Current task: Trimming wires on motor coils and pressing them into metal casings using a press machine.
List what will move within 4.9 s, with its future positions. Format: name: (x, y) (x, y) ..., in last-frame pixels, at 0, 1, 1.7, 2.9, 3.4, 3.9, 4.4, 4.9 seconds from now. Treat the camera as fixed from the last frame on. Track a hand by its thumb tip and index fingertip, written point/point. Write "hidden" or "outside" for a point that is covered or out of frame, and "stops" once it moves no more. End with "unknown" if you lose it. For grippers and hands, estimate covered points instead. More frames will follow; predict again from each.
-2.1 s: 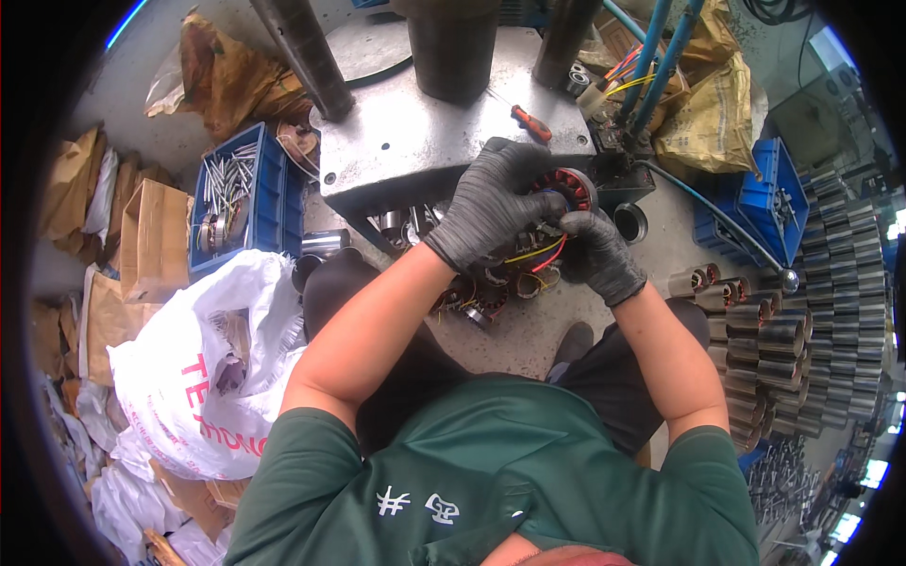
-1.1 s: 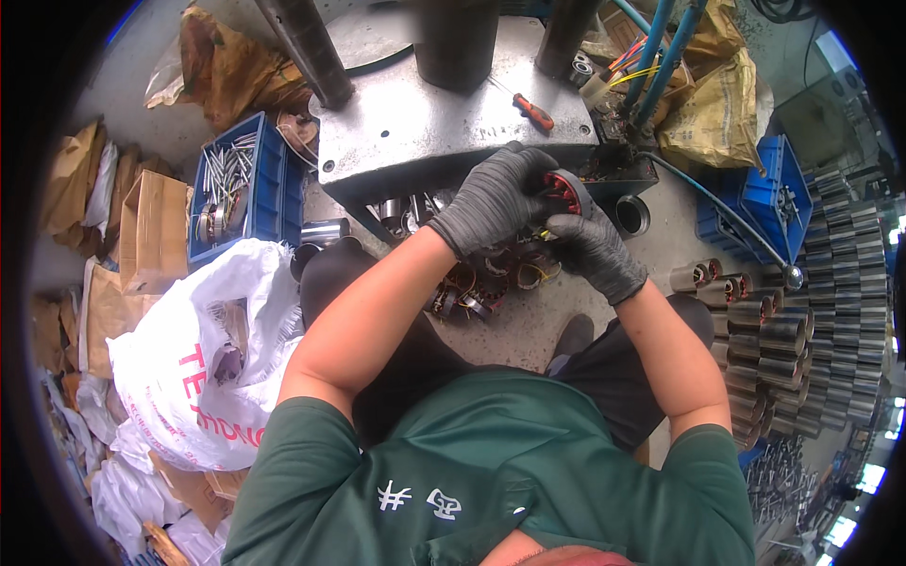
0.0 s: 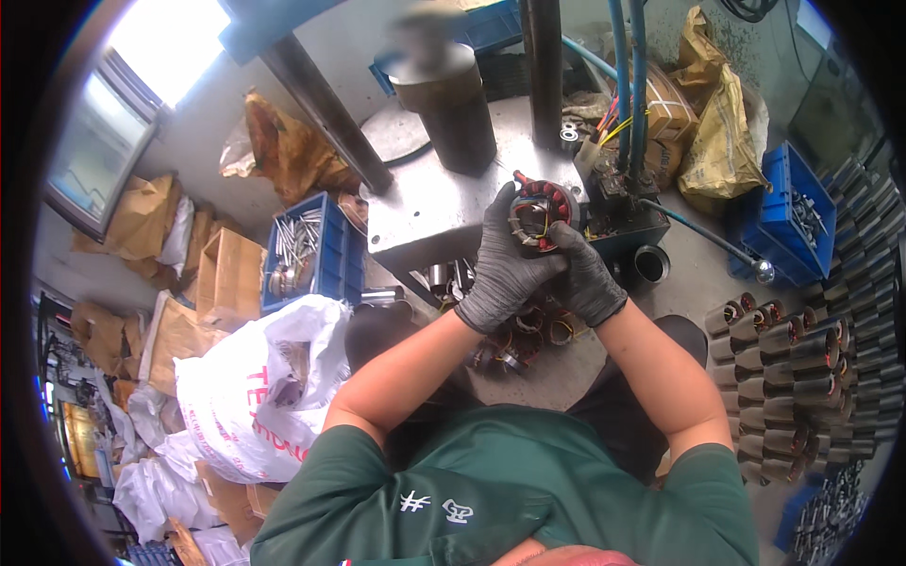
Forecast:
wound motor coil with colored wires: (538, 215) (404, 10) (418, 13) stops
shiny cylindrical motor casing: hidden hidden hidden (369, 321) (366, 309) (331, 288) (336, 149) (325, 35)
press lever with ball knob: (705, 235) (705, 235) (705, 235) (675, 219) (708, 220) (702, 165) (687, 170) (687, 173)
left hand: (566, 262)/(517, 186) (420, 13)/(382, 11) (422, 14)/(405, 17) (398, 345)/(377, 336) (381, 320)/(369, 320) (309, 314)/(316, 298) (332, 155)/(348, 134) (325, 13)/(315, 26)
right hand: (556, 223)/(524, 208) (499, 333)/(503, 319) (513, 323)/(508, 308) (681, 262)/(683, 232) (759, 238)/(765, 214) (744, 107)/(770, 102) (735, 118)/(766, 104) (735, 116)/(774, 105)

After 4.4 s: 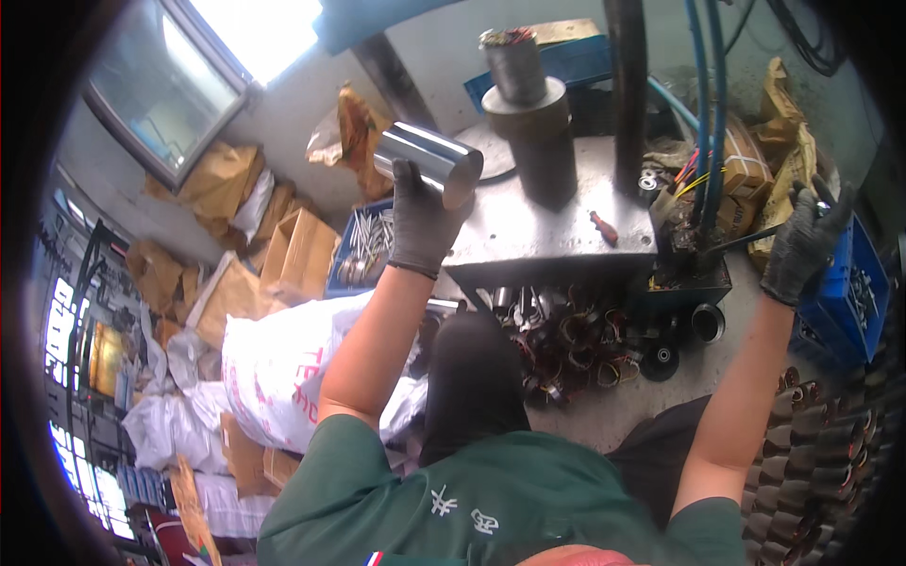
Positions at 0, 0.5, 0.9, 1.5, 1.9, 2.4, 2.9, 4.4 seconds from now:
shiny cylindrical motor casing: (429, 161) (427, 47) (452, 25) (487, 2) (492, 4) (502, 16) (509, 24) (517, 35)
press lever with ball knob: (757, 236) (755, 240) (752, 240) (758, 257) (761, 261) (745, 278) (744, 330) (742, 317)
left hand: (425, 167)/(442, 149) (429, 27)/(418, 36) (465, 10)/(432, 32) (512, 1)/outside (524, 18)/(480, 6) (544, 57)/(503, 39) (546, 62)/(499, 41) (543, 54)/(516, 42)
right hand: (806, 190)/(836, 178) (806, 189)/(843, 180) (803, 190)/(827, 179) (806, 195)/(808, 186) (802, 197)/(801, 187) (775, 283)/(777, 271) (727, 400)/(740, 404) (745, 390)/(744, 366)

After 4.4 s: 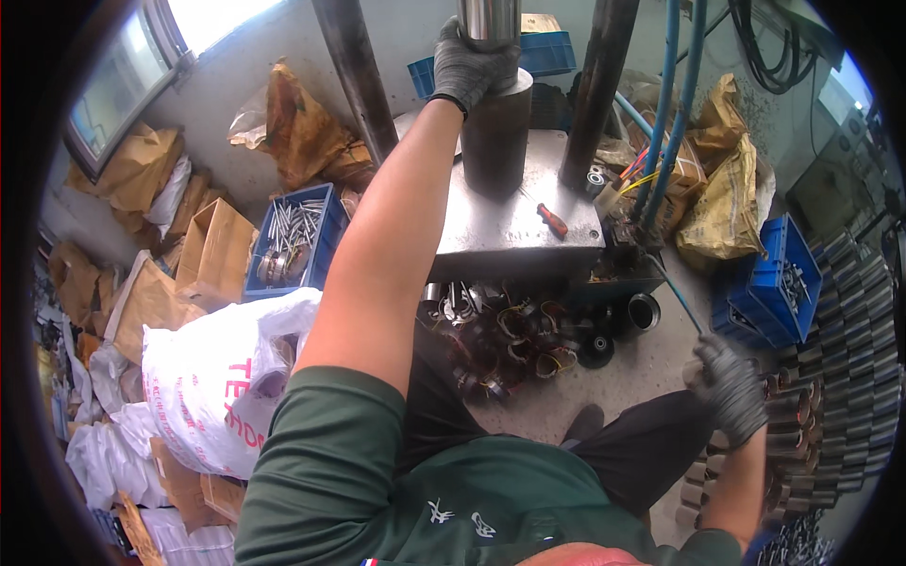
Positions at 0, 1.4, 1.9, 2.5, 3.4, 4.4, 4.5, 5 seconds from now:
shiny cylindrical motor casing: (490, 20) (487, 34) (490, 40) (492, 48) (492, 50) (486, 44) (489, 47) (465, 196)
press lever with ball knob: (684, 306) (687, 316) (691, 313) (692, 311) (691, 308) (710, 217) stops
left hand: (515, 43)/(485, 27) (506, 41)/(478, 23) (505, 43)/(477, 32) (509, 47)/(484, 42) (509, 53)/(483, 45) (508, 55)/(468, 33) (516, 60)/(475, 36) (476, 199)/(457, 180)
right hand: (704, 372)/(701, 351) (702, 383)/(695, 374) (705, 375)/(704, 364) (709, 372)/(706, 362) (711, 372)/(706, 363) (735, 136)/(744, 130) (738, 135)/(747, 128) (733, 130)/(755, 123)

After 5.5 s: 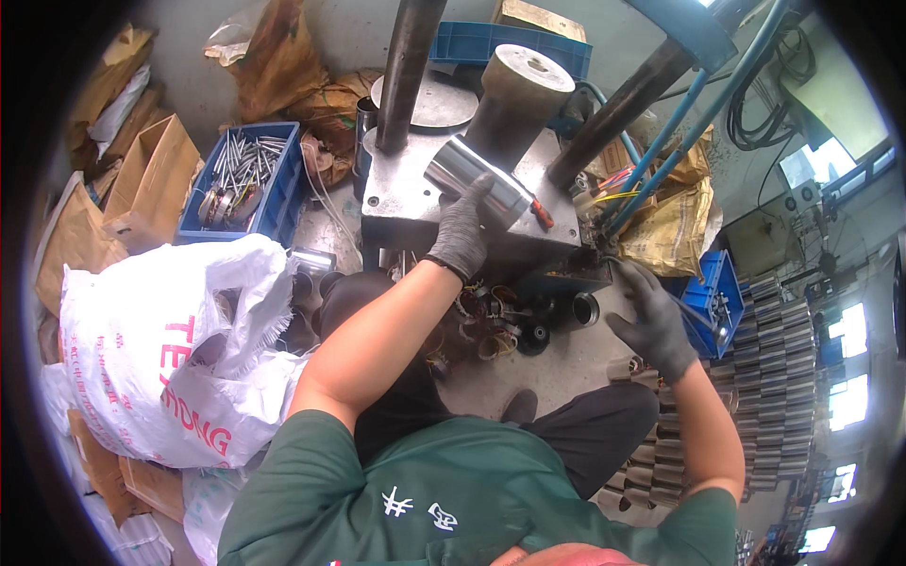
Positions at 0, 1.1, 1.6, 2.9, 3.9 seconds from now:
shiny cylindrical motor casing: (478, 184) (444, 152) (483, 161) (705, 469) hidden
dull steel support sleeve: hidden (572, 65) (553, 51) stops
left hand: (487, 179)/(477, 180) (452, 149)/(447, 157) (504, 175)/(473, 153) (619, 354)/(639, 296) unknown
right hand: (613, 315)/(625, 262) (548, 77)/(591, 63) (545, 95)/(566, 85) (704, 472)/(700, 472) (640, 405)/(646, 390)

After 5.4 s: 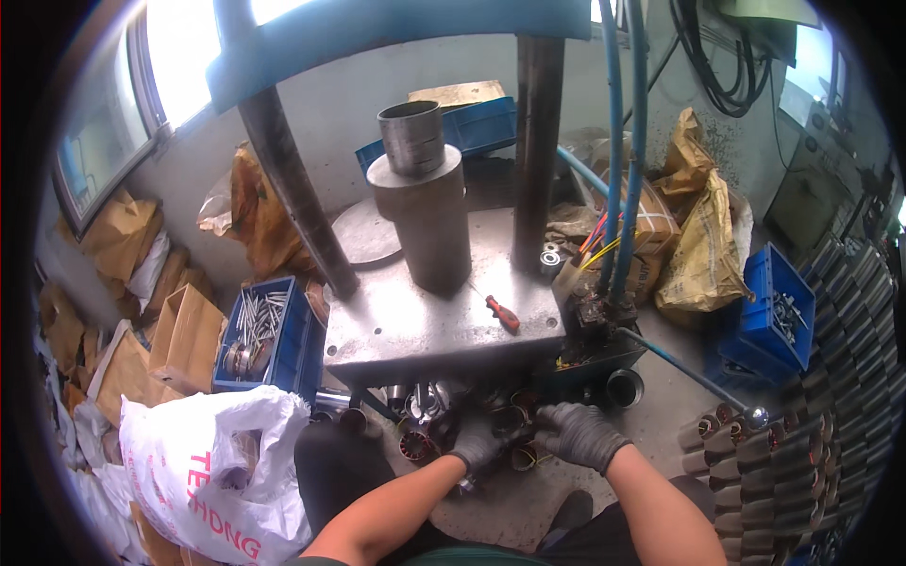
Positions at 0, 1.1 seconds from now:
left hand: (514, 436)/(508, 416) (498, 406)/(512, 396)
right hand: (536, 438)/(540, 418) (534, 390)/(519, 385)

